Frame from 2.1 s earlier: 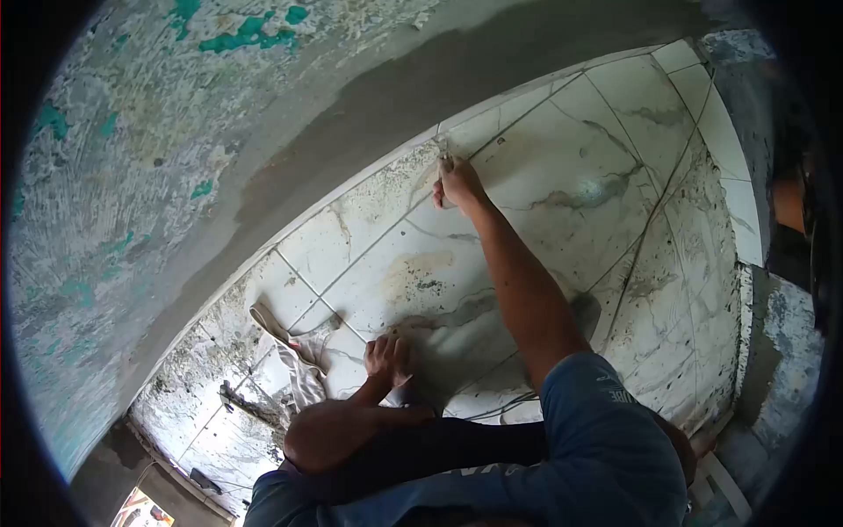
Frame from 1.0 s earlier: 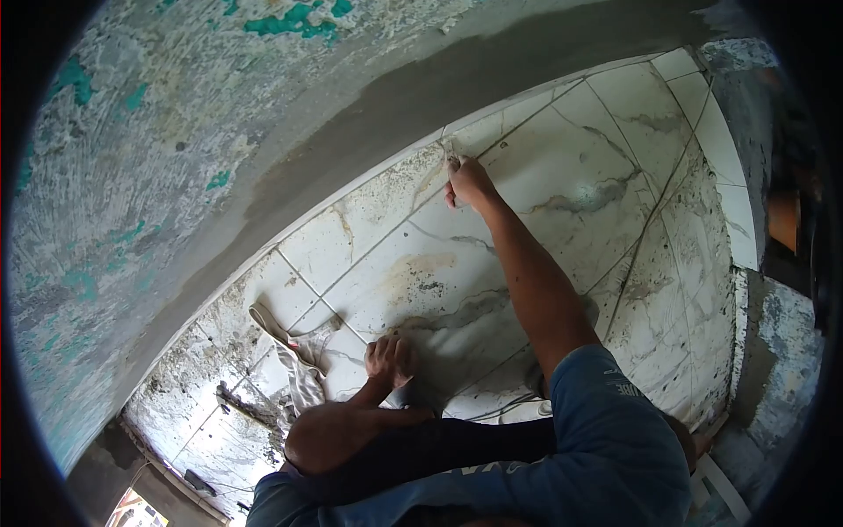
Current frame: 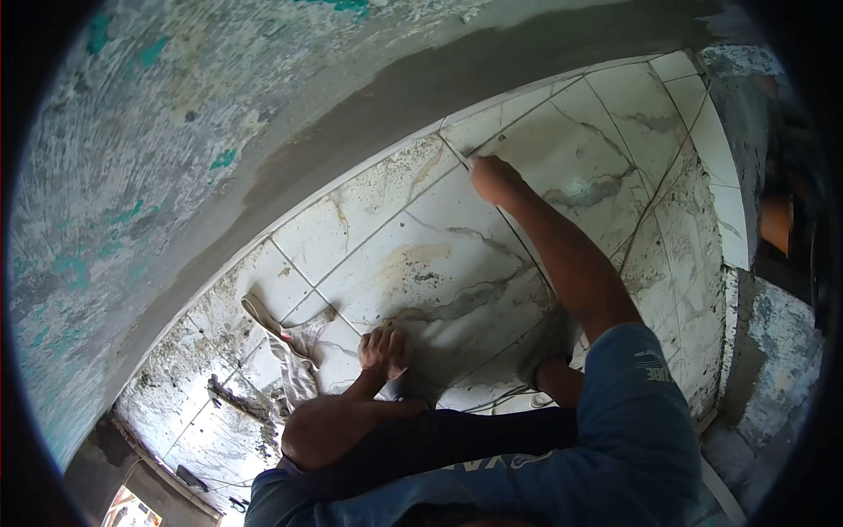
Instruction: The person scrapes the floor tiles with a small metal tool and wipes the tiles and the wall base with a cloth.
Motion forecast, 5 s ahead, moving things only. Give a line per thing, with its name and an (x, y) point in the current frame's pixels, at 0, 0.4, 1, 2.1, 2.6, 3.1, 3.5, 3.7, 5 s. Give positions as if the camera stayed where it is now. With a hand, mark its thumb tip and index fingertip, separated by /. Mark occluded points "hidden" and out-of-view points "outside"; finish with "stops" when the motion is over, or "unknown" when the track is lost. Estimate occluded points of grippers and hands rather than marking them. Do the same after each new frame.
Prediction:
small flat metal scraper: (470, 162) (468, 160) (508, 216) (475, 174) (571, 91) (578, 96) (586, 82) (581, 84) (561, 96)
right hand: (480, 176)/(481, 175) (480, 174)/(481, 176) (517, 231)/(520, 232) (482, 189)/(468, 186) (565, 103)/(563, 104) (575, 107)/(568, 102) (583, 92)/(579, 92) (574, 97)/(575, 104) (548, 111)/(549, 114)

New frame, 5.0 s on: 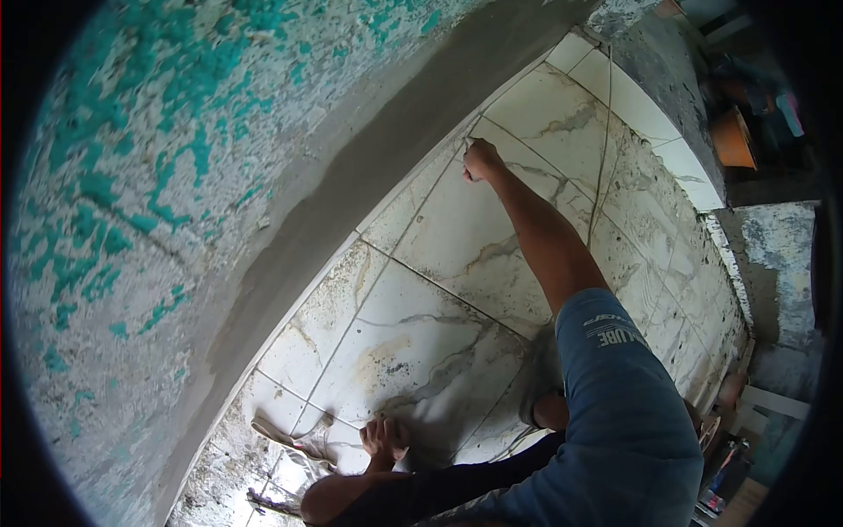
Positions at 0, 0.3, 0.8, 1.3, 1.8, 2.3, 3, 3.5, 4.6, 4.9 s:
small flat metal scraper: (469, 144) (439, 188) (423, 198) (402, 232) (377, 298) (364, 318) (369, 254) (363, 242) (368, 249) (370, 241)
left hand: (399, 426)/(393, 425) (401, 426)/(392, 425) (400, 428)/(389, 422) (400, 429)/(389, 426) (399, 429)/(388, 425) (400, 430)/(388, 422) (400, 429)/(389, 424) (398, 427)/(388, 422) (354, 292)/(357, 290) (375, 236)/(379, 230)
right hand: (462, 164)/(463, 167) (430, 212)/(434, 216) (418, 216)/(418, 227) (402, 253)/(394, 233) (369, 328)/(378, 292) (363, 326)/(361, 304) (370, 271)/(369, 243) (380, 261)/(367, 234) (372, 253)/(375, 257) (372, 243)/(376, 257)

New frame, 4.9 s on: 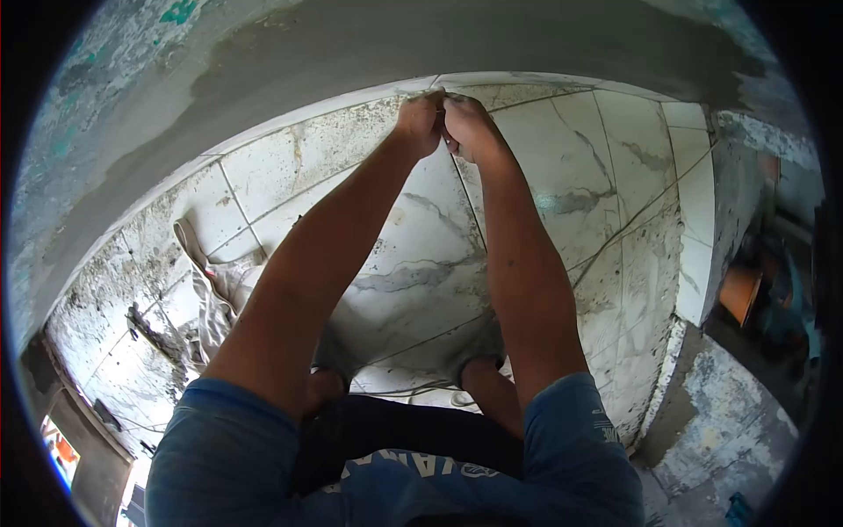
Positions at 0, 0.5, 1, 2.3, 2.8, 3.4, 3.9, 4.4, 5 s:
small flat metal scraper: (443, 99) (442, 88) (449, 94) (448, 87) (445, 86) (442, 124) (558, 124) (586, 113) (624, 98)
left hand: (451, 98)/(454, 97) (441, 81)/(453, 80) (447, 86)/(458, 84) (444, 79)/(457, 78) (445, 80)/(459, 78) (440, 115)/(451, 121) (443, 154)/(443, 135) (438, 141)/(444, 106) (448, 157)/(450, 124)
right hand: (448, 100)/(438, 116) (447, 92)/(441, 98) (454, 100)/(455, 92) (455, 94)/(454, 84) (453, 97)/(450, 93) (443, 127)/(444, 123) (555, 129)/(548, 122) (581, 120)/(580, 116) (627, 114)/(621, 110)

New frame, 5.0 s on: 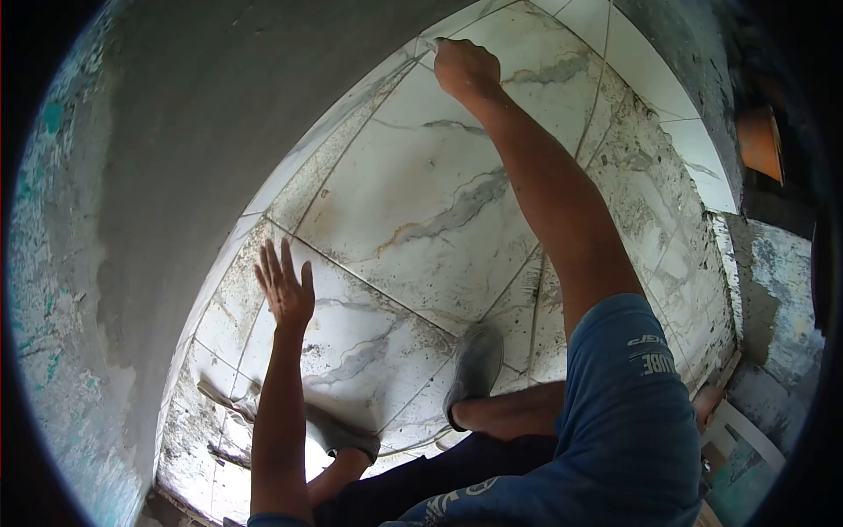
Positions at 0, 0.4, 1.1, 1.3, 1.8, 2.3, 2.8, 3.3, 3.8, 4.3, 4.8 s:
small flat metal scraper: (433, 46) (462, 58) (268, 284) (267, 305) (255, 272) (204, 358) (249, 256) (202, 346) (199, 354) (229, 299) (207, 327)
left hand: (305, 263)/(284, 239) (305, 317)/(287, 290) (255, 451)/(242, 436) (250, 436)/(228, 423) (294, 441)/(271, 433) (302, 443)/(280, 433) stops
right hand: (449, 61)/(445, 60) (446, 71)/(445, 79) (268, 293)/(269, 288) (260, 310)/(261, 304) (244, 262)/(246, 257) (200, 362)/(206, 361) (240, 270)/(249, 242) (204, 356)/(201, 335) (201, 367)/(196, 344) (223, 303)/(228, 288) (211, 339)/(206, 316)

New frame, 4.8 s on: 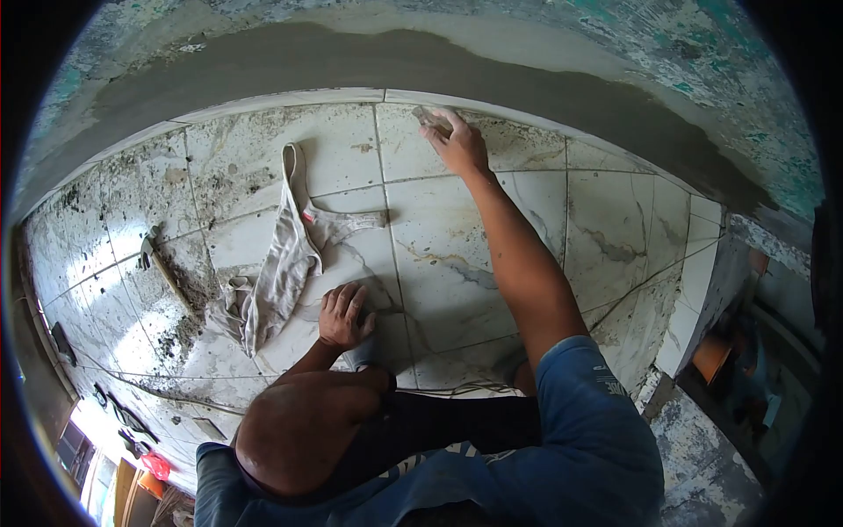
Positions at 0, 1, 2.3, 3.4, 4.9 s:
small flat metal scraper: (429, 120) (441, 129) (569, 153) (601, 177) (553, 203)
right hand: (422, 133)/(438, 113) (447, 136)/(449, 126) (567, 154)/(566, 148) (601, 180)/(600, 172) (545, 223)/(563, 211)

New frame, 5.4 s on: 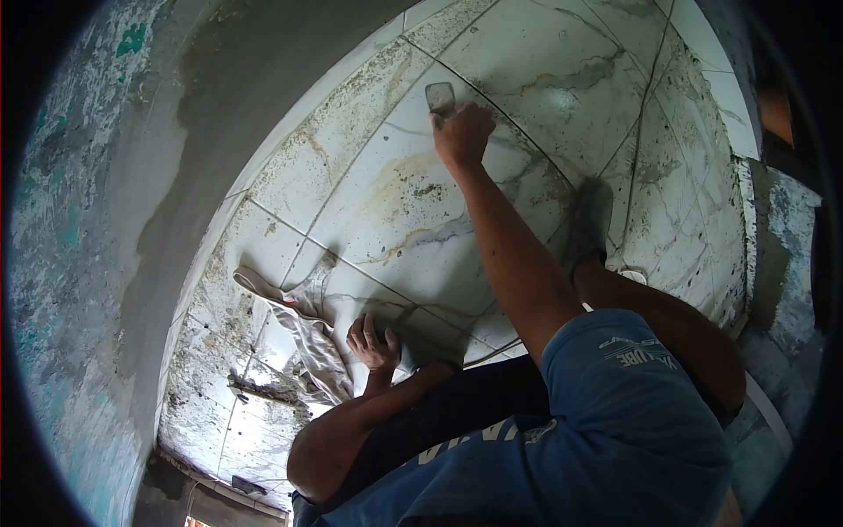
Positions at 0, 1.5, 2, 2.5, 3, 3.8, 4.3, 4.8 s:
small flat metal scraper: (441, 101) (405, 41) (407, 39) (406, 41) (403, 42) (408, 33) (422, 35) (354, 124)
left hand: (390, 328)/(369, 314) (389, 329)/(367, 314) (390, 327)/(368, 312) (388, 328)/(367, 313) (388, 327)/(367, 312) (388, 329)/(367, 312) (388, 328)/(367, 313) (373, 329)/(346, 319)
right hand: (437, 114)/(467, 101) (410, 39)/(415, 48) (408, 39)/(415, 45) (409, 36)/(415, 47) (404, 36)/(411, 42) (409, 31)/(416, 39) (422, 43)/(425, 35) (362, 138)/(351, 109)

